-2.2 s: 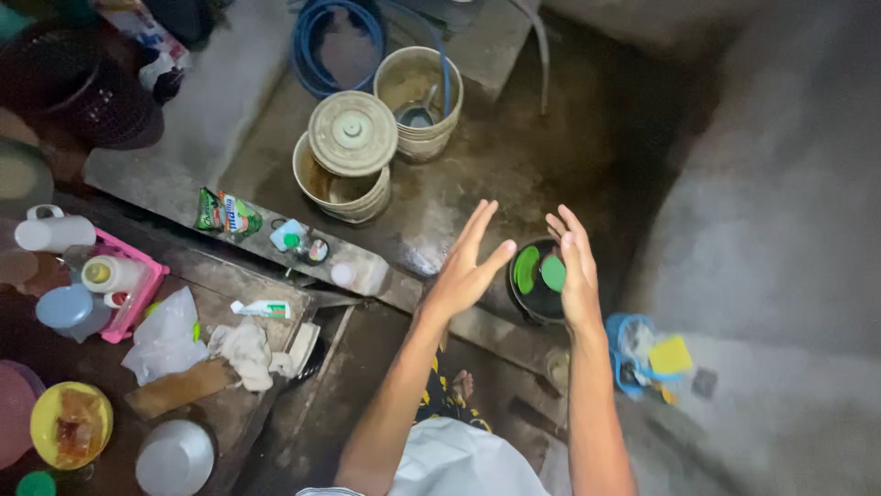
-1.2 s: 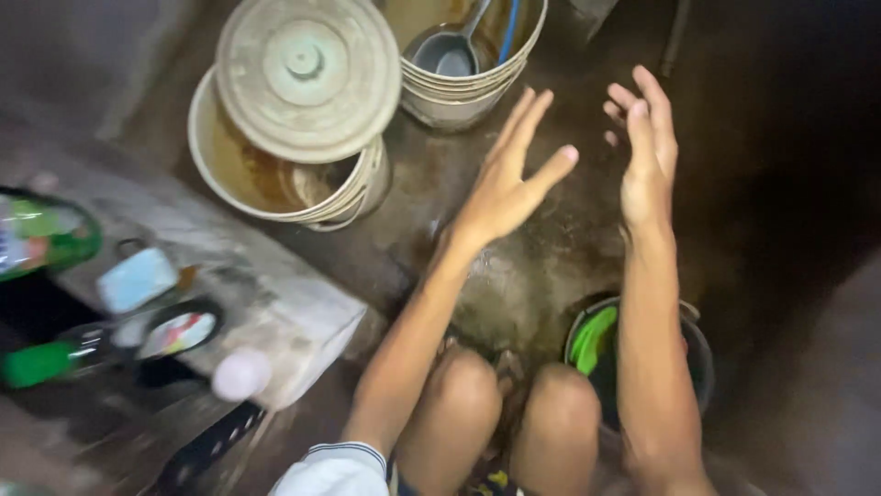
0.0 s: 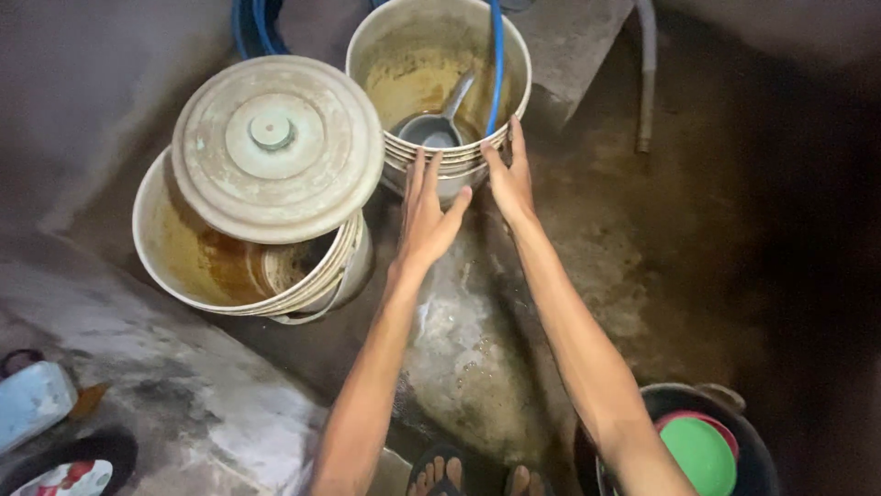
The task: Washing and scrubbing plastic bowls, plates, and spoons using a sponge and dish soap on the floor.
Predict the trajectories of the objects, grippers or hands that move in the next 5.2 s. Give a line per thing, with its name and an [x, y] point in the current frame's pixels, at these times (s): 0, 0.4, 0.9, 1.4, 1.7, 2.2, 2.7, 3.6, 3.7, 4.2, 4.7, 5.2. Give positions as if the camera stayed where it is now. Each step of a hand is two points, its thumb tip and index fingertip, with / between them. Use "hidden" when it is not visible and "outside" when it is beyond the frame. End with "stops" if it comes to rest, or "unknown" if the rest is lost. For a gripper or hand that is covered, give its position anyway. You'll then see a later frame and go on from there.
open stained white bucket: [439, 85] [432, 106] [452, 116] [457, 150] [456, 159] [463, 188] [463, 180] [476, 237] stops
round cream bucket lid: [277, 145] [277, 145] [277, 145] [271, 192] [234, 186] [220, 191] [247, 164] stops
blue water hose: [497, 48] [497, 48] [497, 48] [497, 48] [497, 48] [497, 48] [497, 48] [454, 127] [458, 130] [603, 155] [516, 136] [469, 126]
left hand: [467, 193]/[435, 152] [452, 204]/[421, 167] [401, 203]/[392, 166] [345, 263]/[350, 205] [293, 275]/[288, 210] [304, 266]/[291, 213] [458, 251]/[450, 239] [469, 227]/[453, 188] [469, 211]/[450, 172] [454, 217]/[421, 177] [456, 223]/[431, 191] [460, 238]/[446, 214]
right hand: [487, 143]/[514, 117] [475, 148]/[513, 119] [480, 164]/[537, 131] [485, 196]/[542, 166] [490, 211]/[542, 182] [497, 248]/[550, 215] [493, 245]/[549, 211] [444, 190]/[455, 204] [438, 191]/[444, 204] [586, 76]/[567, 99] [405, 52]/[406, 39] [718, 423]/[746, 395]

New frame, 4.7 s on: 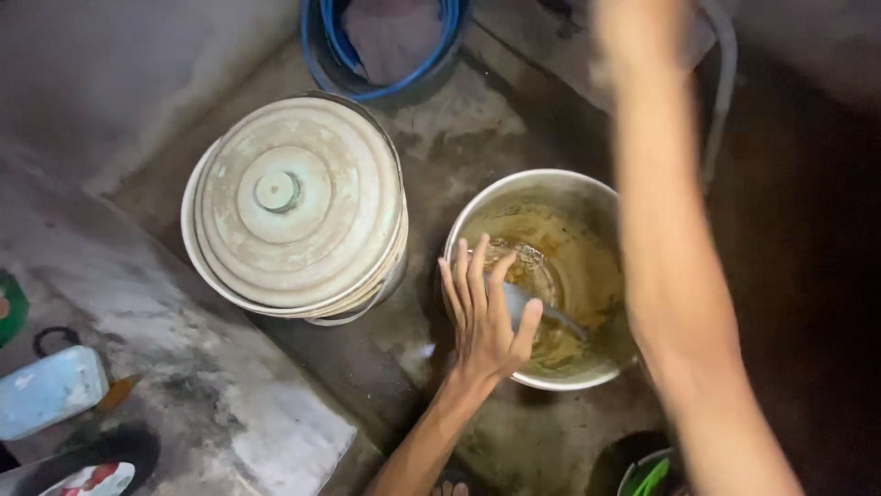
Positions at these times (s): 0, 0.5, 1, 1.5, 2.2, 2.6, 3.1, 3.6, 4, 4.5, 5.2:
blue water hose: [594, 145] [528, 109] stops
mint green plastic bowl: outside outside outside outside outside outside outside [776, 464] outside stops
pink plastic bowl: [728, 474] [728, 474] [728, 474] [728, 474] [728, 474] [728, 474] [728, 474] [728, 474] [728, 474] outside outside
left hand: [536, 302]/[507, 253] [535, 311]/[520, 277] [699, 406]/[695, 361] outside outside outside outside/[831, 488] [719, 475]/[734, 424] outside/[742, 453] outside/[759, 470] outside/[752, 471]
right hand: [487, 55]/[489, 33] outside outside outside outside outside outside [691, 409]/[696, 415] outside/[758, 488] outside outside

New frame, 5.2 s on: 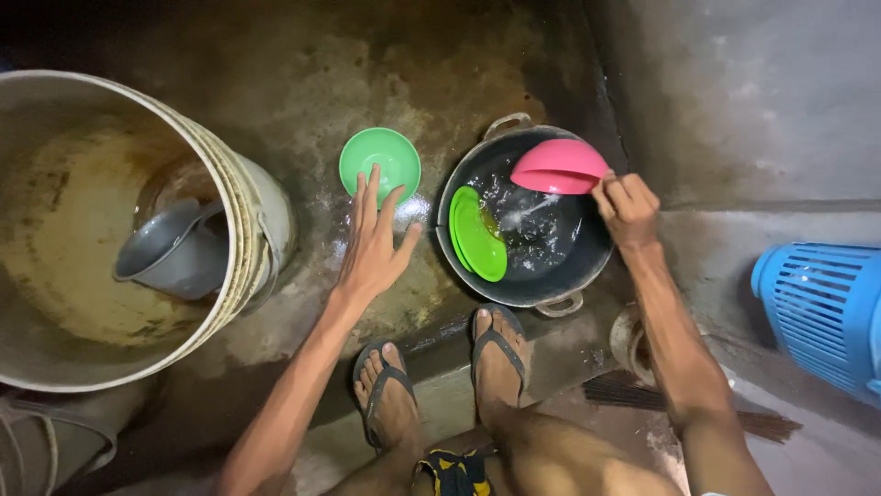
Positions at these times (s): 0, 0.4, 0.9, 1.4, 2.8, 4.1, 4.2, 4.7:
pink plastic bowl: [560, 167] [508, 149] [356, 222] [354, 269] stops
lime green plastic plate: [480, 234] [480, 234] [480, 234] [480, 234] [398, 150] [302, 134] stops
lime green plastic plate: [457, 236] [457, 236] [457, 236] [457, 236] [506, 168] [419, 98] stops
left hand: [416, 227]/[400, 188] [399, 222]/[368, 176] [353, 232]/[307, 189] [394, 239]/[368, 195] [378, 192]/[369, 205] [323, 190]/[325, 188] [329, 189]/[329, 186] [351, 197]/[347, 188]
right hand: [600, 179]/[605, 182] [566, 153]/[569, 153] [391, 203]/[397, 202] [401, 270]/[401, 265] [540, 213]/[541, 219] [493, 195]/[484, 185] [536, 208]/[534, 202] [554, 201]/[559, 197]

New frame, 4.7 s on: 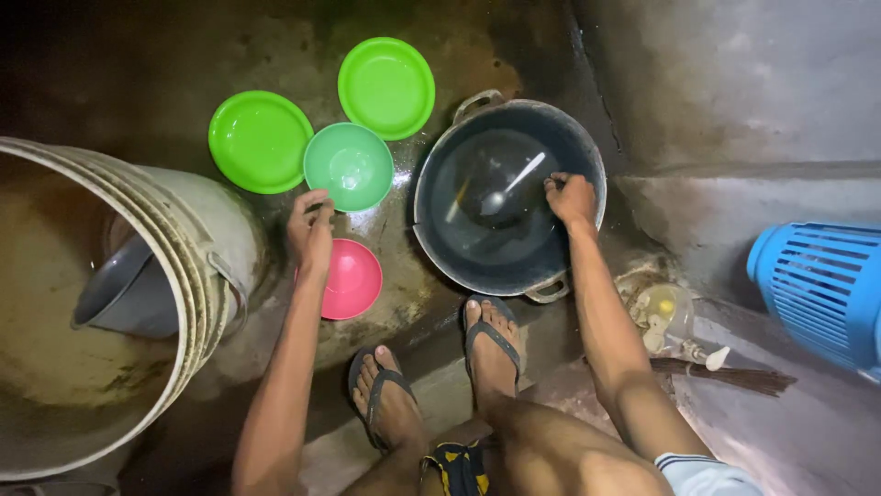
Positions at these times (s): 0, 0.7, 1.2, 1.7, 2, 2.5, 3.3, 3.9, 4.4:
pink plastic bowl: [346, 278] [346, 278] [346, 278] [346, 278] [346, 278] [346, 278] [346, 278] [345, 272] [306, 218]
metal spoon: [512, 186] [510, 182] [511, 196] [502, 213] [489, 216] [487, 214] [487, 215] [478, 259] [408, 333]
amber glass plate: [489, 193] [489, 193] [501, 190] [495, 202] [492, 204] [491, 204] [494, 202] [489, 242] [417, 322]
left hand: [328, 205]/[323, 194] [419, 217]/[417, 202] [411, 215]/[410, 201] [409, 212]/[408, 200] [410, 214]/[409, 202] [418, 215]/[417, 203] [399, 229]/[398, 215] [372, 307]/[368, 305] [344, 268]/[341, 257]
right hand: [548, 181]/[553, 175] [524, 165]/[540, 172] [521, 172]/[540, 172] [516, 193]/[538, 191] [508, 204]/[532, 196] [512, 204]/[528, 193] [514, 200]/[524, 181] [518, 240]/[522, 217] [445, 309]/[445, 287]

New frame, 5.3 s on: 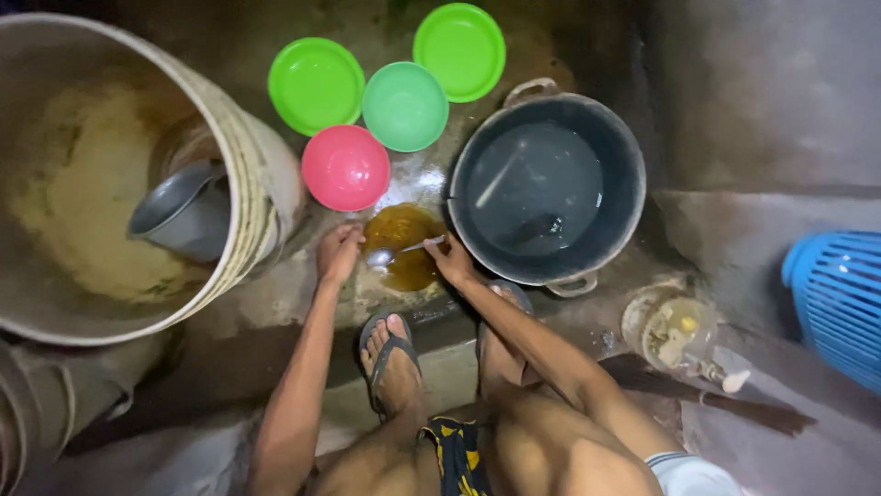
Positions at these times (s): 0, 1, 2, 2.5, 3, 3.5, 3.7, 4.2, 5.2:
metal spoon: [498, 176] [498, 176] hidden hidden hidden hidden [390, 190] [322, 258] [381, 259]
black ladle: [534, 230] hidden [548, 223] [568, 229] [577, 228] [568, 217] [534, 196] [418, 179] [434, 174]
left hand: [359, 228]/[362, 235] [490, 210]/[494, 207] [502, 207]/[494, 205] [495, 204]/[495, 200] [517, 203]/[511, 200] [445, 209]/[438, 214] [371, 230]/[369, 231] [310, 296]/[308, 298] [360, 282]/[360, 281]
right hand: [425, 242]/[439, 233] [532, 236]/[527, 215] [547, 233]/[551, 206] [561, 230]/[580, 212] [574, 230]/[594, 212] [566, 214]/[591, 202] [525, 196]/[545, 184] [388, 181]/[420, 165] [419, 157]/[443, 146]

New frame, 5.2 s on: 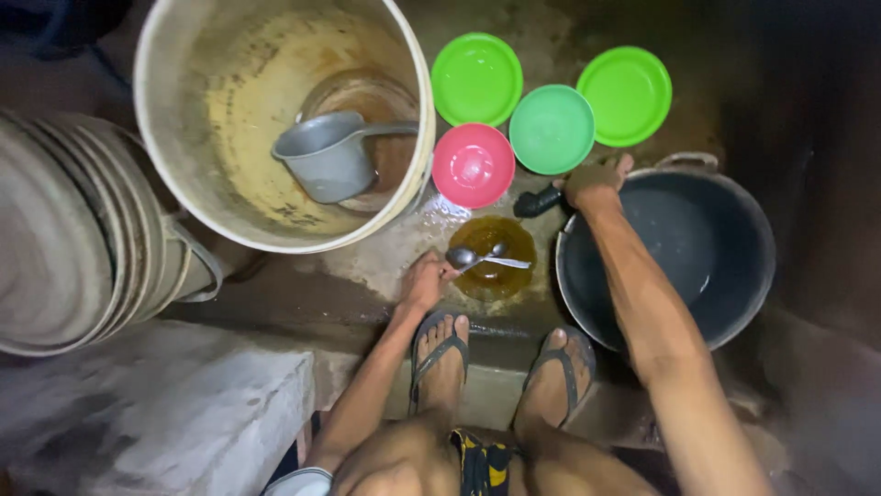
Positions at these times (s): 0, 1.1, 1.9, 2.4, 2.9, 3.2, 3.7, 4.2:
gray plastic water dipper: [326, 156] [320, 159] [326, 154] [473, 103] [524, 186] [502, 196] [523, 233] [340, 89]
metal spoon: [476, 260] [422, 285] [424, 291] [446, 264] hidden hidden hidden hidden
black ladle: [542, 201] [567, 197] stops
left hand: [455, 274]/[454, 272] [381, 304]/[381, 304] [385, 302]/[387, 297] [438, 268]/[442, 260] [506, 240]/[533, 253] [491, 220]/[515, 220] [482, 221]/[498, 217] [439, 243]/[439, 271]
right hand: [554, 185]/[577, 183] [308, 139]/[340, 139] [320, 152]/[341, 139] [516, 221]/[531, 203] [518, 250]/[525, 253] [512, 263]/[525, 268] [550, 291]/[559, 295] [383, 163]/[386, 139]

